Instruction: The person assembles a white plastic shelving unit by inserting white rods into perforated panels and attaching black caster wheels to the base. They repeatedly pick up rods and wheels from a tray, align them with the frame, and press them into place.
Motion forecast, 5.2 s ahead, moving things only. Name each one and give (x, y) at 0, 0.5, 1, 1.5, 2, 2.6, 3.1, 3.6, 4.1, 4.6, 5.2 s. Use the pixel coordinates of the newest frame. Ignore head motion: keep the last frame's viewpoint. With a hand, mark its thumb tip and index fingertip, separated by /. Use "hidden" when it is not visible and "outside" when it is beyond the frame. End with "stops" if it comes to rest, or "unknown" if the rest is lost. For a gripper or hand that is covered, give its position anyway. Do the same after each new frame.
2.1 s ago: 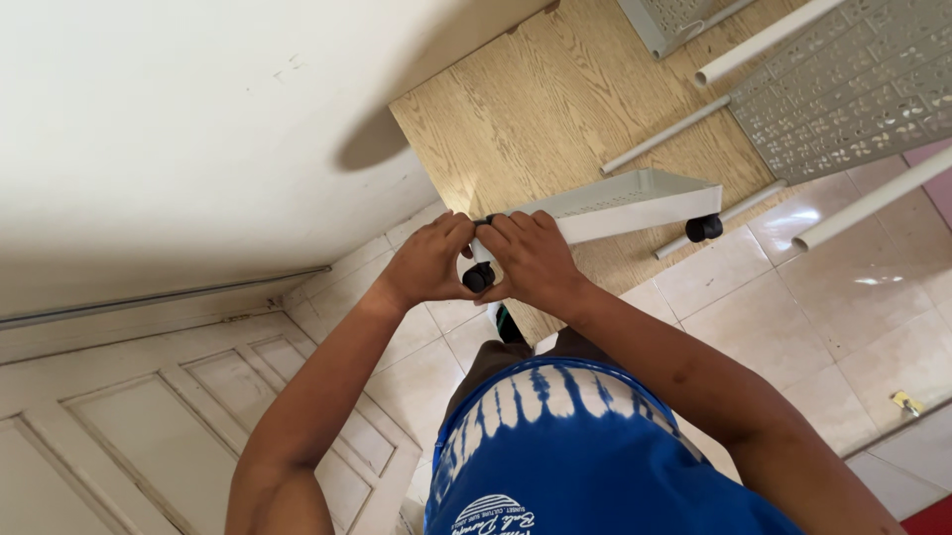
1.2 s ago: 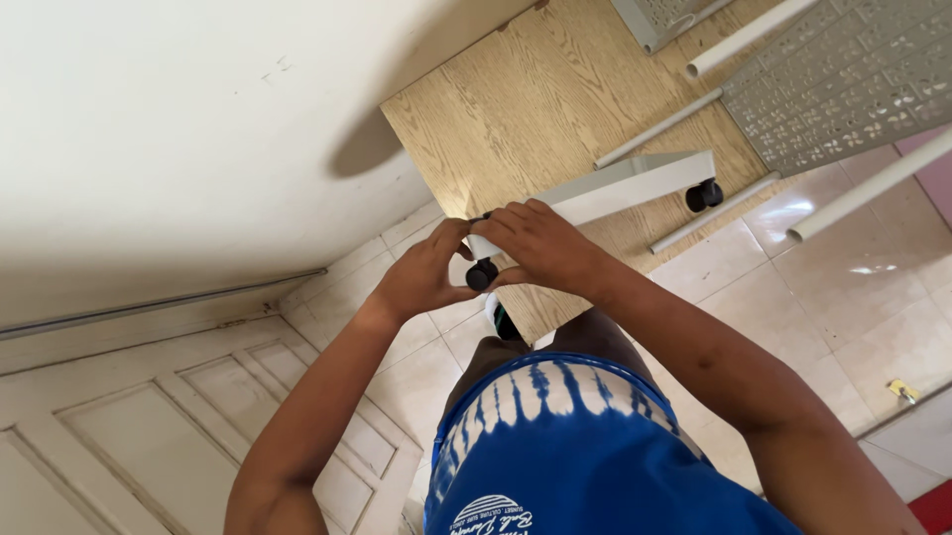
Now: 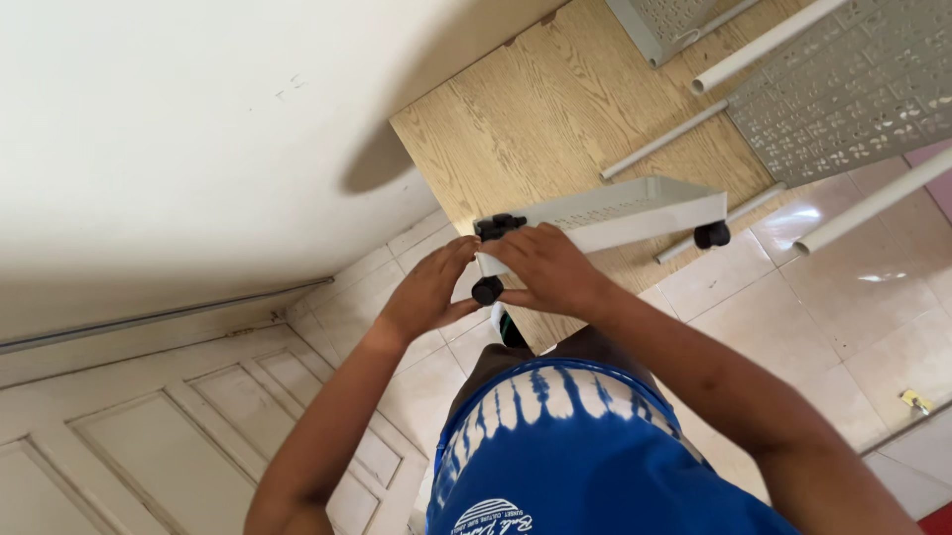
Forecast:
white perforated base tray: (610, 218) (576, 246) (572, 245) (524, 251) (518, 245) (545, 237) (570, 244) (570, 256) (595, 253) stops
black caster wheel: (486, 290) (482, 333) (483, 339) (501, 344) (555, 327) (605, 310) (628, 316) (627, 336) (652, 333) (651, 336) (645, 348)
black caster wheel: (489, 230) (465, 245) (467, 236) (389, 244) (418, 262) (441, 253) (469, 248) (468, 257) (474, 283) (474, 289) (483, 300)
black caster wheel: (509, 223) (481, 233) (479, 230) (468, 215) (541, 198) (538, 195) (545, 211) (546, 215) (547, 212) (543, 210) (558, 200)
left hand: (479, 299)/(474, 241) (446, 249)/(445, 234) (471, 259)/(457, 231) (411, 251)/(394, 223) (439, 268)/(426, 251) (470, 262)/(432, 207) (452, 237)/(482, 192) (443, 222)/(493, 203) (439, 264)/(498, 228) (420, 262)/(495, 241) (462, 270)/(497, 252)
right hand: (503, 300)/(484, 248) (499, 333)/(482, 303) (499, 342)/(485, 308) (519, 353)/(532, 312) (561, 327)/(589, 283) (603, 308)/(632, 260) (623, 310)/(657, 263) (617, 357)/(663, 258) (489, 309)/(513, 216) (486, 309)/(507, 225) (493, 318)/(507, 235)

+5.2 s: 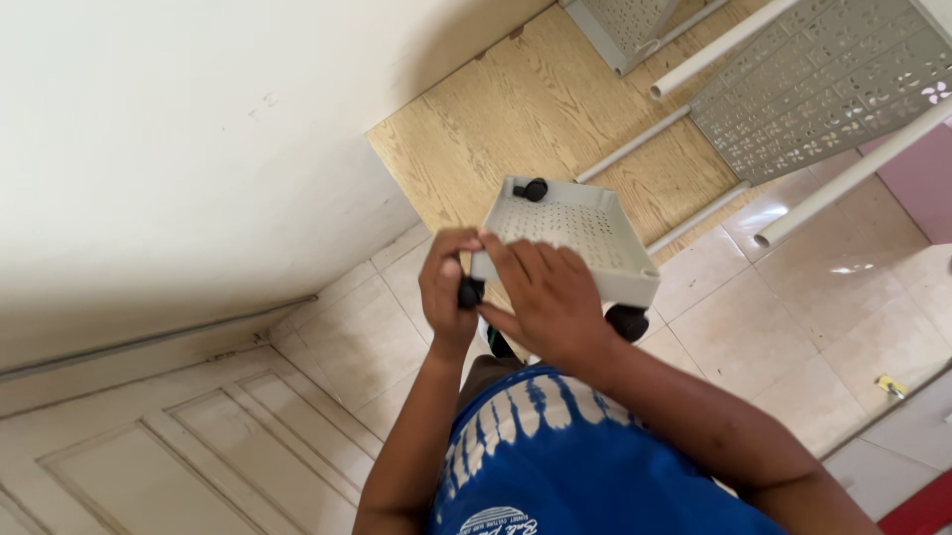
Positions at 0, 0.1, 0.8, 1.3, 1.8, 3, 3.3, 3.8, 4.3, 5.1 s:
white perforated base tray: (565, 238) (567, 244) (579, 251) (512, 244) (543, 217) (549, 215) (555, 214) (515, 201) (530, 205) (576, 223)
black caster wheel: (628, 321) (627, 327) (669, 321) (627, 304) (597, 291) (604, 286) (587, 274) (567, 271) hidden hidden
black caster wheel: (470, 293) (473, 307) (517, 360) (573, 336) (631, 295) hidden hidden hidden (674, 288) (683, 272)
black caster wheel: (531, 190) (532, 188) (515, 200) (376, 173) (422, 140) (428, 170) (426, 182) (444, 194) (456, 209) (458, 235)
left hand: (447, 265)/(479, 247) (439, 277)/(470, 254) (508, 205)/(517, 200) (366, 174)/(368, 169) (414, 144)/(416, 136) (444, 174)/(422, 155) (446, 182)/(418, 167) (435, 202)/(432, 183) (408, 209)/(425, 162) (421, 187)/(474, 169)
right hand: (482, 310)/(486, 228) (487, 326)/(490, 248) (533, 370)/(518, 321) (577, 345)/(603, 287) (621, 304)/(653, 252) (478, 173)/(473, 118) (472, 177)/(464, 115) (458, 232)/(474, 135) (468, 235)/(487, 149) (463, 255)/(476, 180)

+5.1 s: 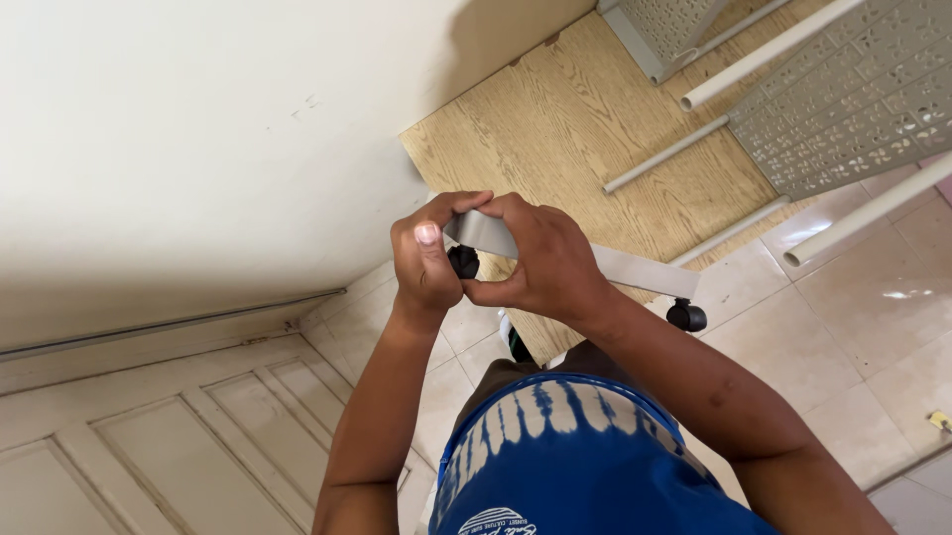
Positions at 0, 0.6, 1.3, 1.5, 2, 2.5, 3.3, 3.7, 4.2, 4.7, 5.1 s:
white perforated base tray: (580, 257) (526, 194) (547, 230) (527, 249) (548, 248) (492, 246) (523, 249) stops
black caster wheel: hidden (504, 272) (389, 263) (360, 271) (398, 308) (458, 321) (492, 324) (494, 332) (504, 334) (477, 326) (433, 307)
black caster wheel: (686, 315) (615, 312) (478, 310) (434, 296) (406, 290) (359, 280) (396, 281) (401, 285) (402, 278) (402, 244) (408, 204)
black caster wheel: (463, 262) (579, 187) (690, 294) (656, 307) (601, 265) hidden hidden hidden hidden hidden hidden
left hand: (426, 217)/(483, 198) (384, 251)/(389, 235) (349, 238)/(396, 221) (323, 245)/(363, 219) (358, 295)/(412, 254) (437, 307)/(436, 272) (443, 336)/(502, 253) (453, 295)/(504, 271) (480, 297)/(507, 274) (503, 319)/(470, 265) (462, 304)/(438, 276)
right hand: (468, 280)/(484, 209) (578, 207)/(626, 131) (688, 315)/(706, 240) (639, 298)/(650, 273) (601, 276)/(596, 246) (553, 357)/(552, 320) (502, 329)/(519, 256) (495, 328)/(517, 263) (498, 329)/(524, 268) (510, 325)/(508, 267) (488, 314)/(475, 272)

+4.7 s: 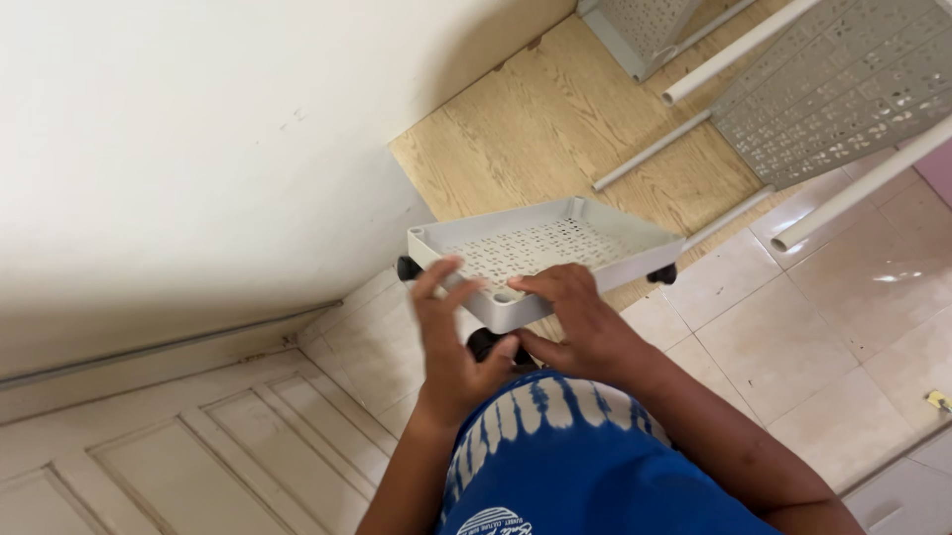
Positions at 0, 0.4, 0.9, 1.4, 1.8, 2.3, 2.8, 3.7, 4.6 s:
white perforated base tray: (535, 256) (533, 257) (533, 239) (603, 226) (624, 214) (666, 195) (653, 187) (622, 190) (660, 186)
white shelving frame with rods: (830, 89) (830, 89) (830, 89) (830, 89) (854, 57) (816, 54) (807, 63) (810, 83) (832, 69)
black caster wheel: (488, 345) (441, 325) (498, 324) (591, 308) (618, 291) (662, 287) (656, 280) (642, 278) (673, 270)
black caster wheel: (408, 267) (410, 225) (444, 162) (532, 145) (555, 133) (602, 129) (591, 122) (551, 127) (580, 122)
black caster wheel: hidden hidden hidden (565, 223) (596, 210) (709, 285) (698, 273) hidden hidden
left hand: (515, 338)/(477, 285) (469, 320)/(443, 294) (532, 320)/(511, 309) (627, 329)/(619, 312) (649, 310)/(639, 298) (684, 281)/(676, 279) (680, 278)/(663, 257) (665, 283)/(646, 256) (660, 241)/(606, 204)
right hand: (519, 340)/(515, 283) (497, 330)/(482, 289) (588, 352)/(584, 304) (778, 268)/(788, 212) (759, 254)/(759, 227) (755, 242)/(753, 216) (751, 242)/(744, 214) (733, 237)/(725, 214) (763, 220)/(739, 205)

